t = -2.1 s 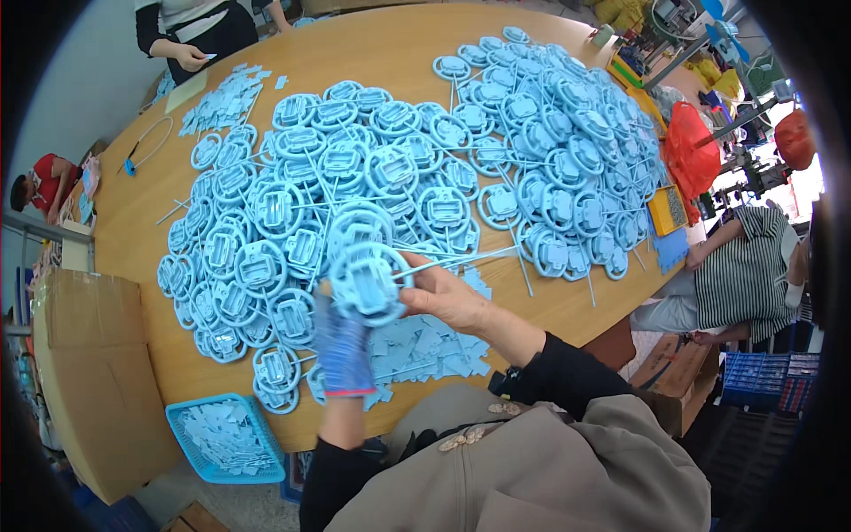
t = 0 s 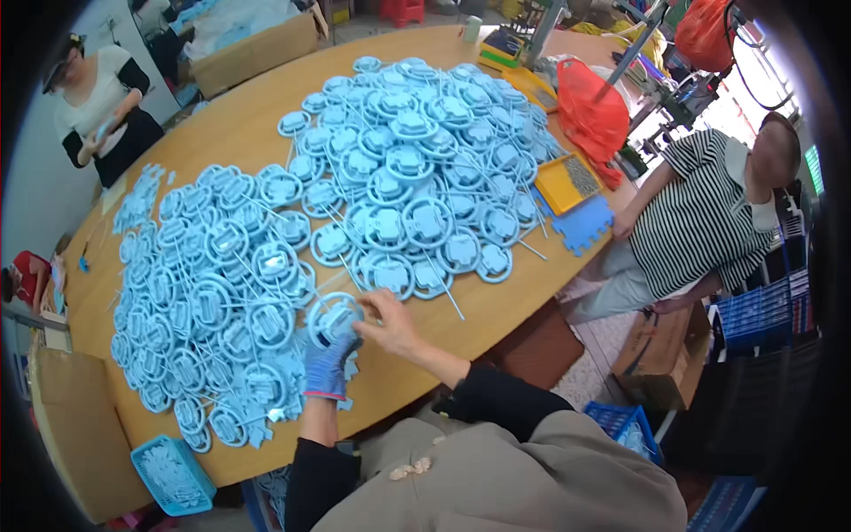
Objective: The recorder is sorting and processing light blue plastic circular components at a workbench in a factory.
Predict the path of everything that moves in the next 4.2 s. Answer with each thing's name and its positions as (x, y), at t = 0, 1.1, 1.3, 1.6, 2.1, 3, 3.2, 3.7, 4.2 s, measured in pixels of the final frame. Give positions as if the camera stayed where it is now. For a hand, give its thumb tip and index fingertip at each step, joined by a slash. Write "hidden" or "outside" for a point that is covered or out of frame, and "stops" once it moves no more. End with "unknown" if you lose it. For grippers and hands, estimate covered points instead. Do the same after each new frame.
light blue plastic ring with stem: (334, 321) (407, 266) (446, 152) hidden hidden hidden hidden hidden hidden
light blue plastic ring with stem: hidden hidden hidden (299, 168) (295, 173) (334, 287) (338, 370) (312, 404) (350, 324)
small flat blue plastic cover: hidden hidden hidden hidden hidden hidden hidden (358, 359) (373, 333)
left hand: (362, 327)/(348, 305) (393, 287)/(375, 265) (342, 241)/(327, 220) (315, 193)/(310, 161) (302, 196)/(308, 175) (296, 303)/(298, 272) (332, 376)/(320, 350) (303, 408)/(298, 394) (345, 334)/(337, 315)
right hand: (369, 320)/(372, 297) (427, 258)/(428, 251) (469, 160)/(467, 162) (464, 201)/(462, 199) (556, 261)/(488, 200) (356, 306)/(353, 259) (351, 376)/(334, 339) (370, 361)/(363, 352) (375, 339)/(374, 340)

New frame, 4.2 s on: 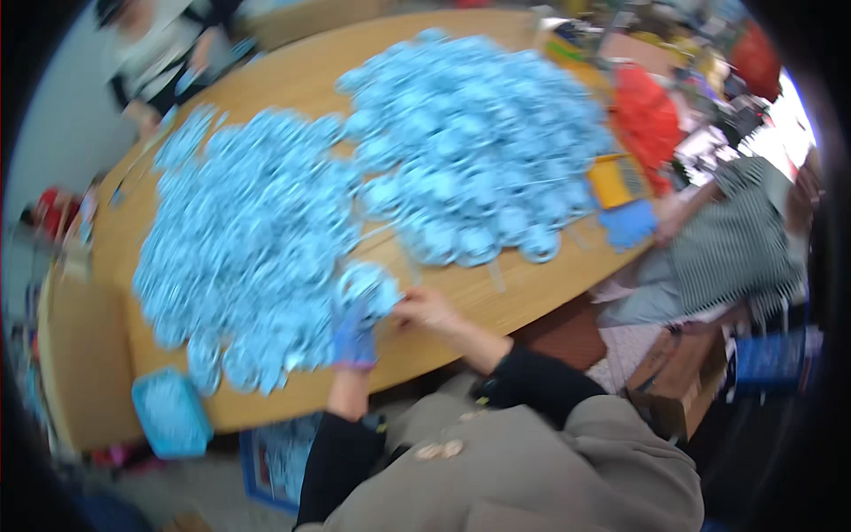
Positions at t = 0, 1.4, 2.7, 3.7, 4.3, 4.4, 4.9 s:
light blue plastic ring with stem: (368, 289) (406, 290) hidden hidden hidden hidden hidden
light blue plastic ring with stem: (281, 335) (281, 335) (281, 335) (273, 335) (274, 309) (286, 294) (348, 263)
small flat blue plastic cover: (391, 301) (411, 294) hidden hidden hidden hidden hidden
small flat blue plastic cover: hidden hidden (374, 308) hidden (236, 315) (304, 275) (367, 265)
left hand: (363, 298)/(356, 279) (405, 292)/(389, 279) (294, 367)/(272, 360) (276, 330)/(257, 312) (276, 301)/(263, 291) (285, 299)/(267, 291) (350, 282)/(342, 269)
right hand: (392, 307)/(391, 308) (418, 296)/(416, 289) (377, 302)/(377, 292) (374, 267)/(368, 262) (257, 309)/(251, 301) (312, 278)/(305, 266) (365, 286)/(361, 264)

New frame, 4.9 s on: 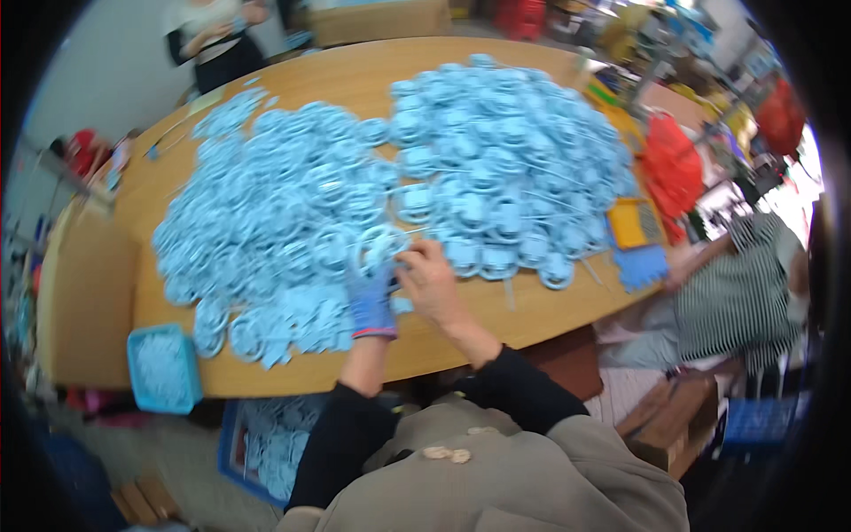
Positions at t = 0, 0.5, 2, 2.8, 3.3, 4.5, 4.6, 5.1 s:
light blue plastic ring with stem: (334, 251) (334, 251) (333, 255) (320, 277) (424, 271) (410, 274) (414, 275) (434, 279)
small flat blue plastic cover: hidden (397, 305) (397, 305) (427, 285) (445, 269) (418, 275) (422, 279) (436, 281)
left hand: (377, 271)/(371, 259) (380, 262)/(361, 247) (334, 268)/(306, 257) (317, 265)/(323, 262) (407, 272)/(418, 262) (419, 288)/(400, 267) (418, 290)/(402, 268) (442, 292)/(422, 270)
right hand: (393, 275)/(394, 254) (422, 259)/(421, 257) (424, 236)/(424, 232) (422, 297)/(427, 287) (443, 288)/(442, 289) (429, 275)/(432, 266) (432, 273)/(432, 263) (449, 278)/(448, 272)

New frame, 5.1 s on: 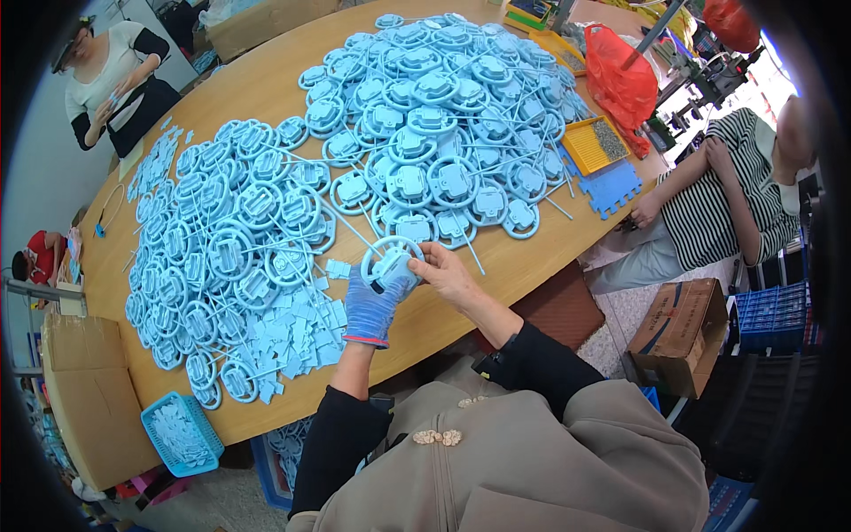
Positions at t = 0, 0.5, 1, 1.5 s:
light blue plastic ring with stem: (394, 266) (435, 95) hidden hidden
small flat blue plastic cover: (395, 270) (431, 92) hidden hidden
left hand: (406, 278)/(380, 259) (377, 300)/(349, 277) (308, 368)/(285, 361) (333, 327)/(324, 308)
right hand: (409, 261)/(409, 253) (456, 119)/(445, 120) (430, 174)/(426, 174) (489, 223)/(485, 221)

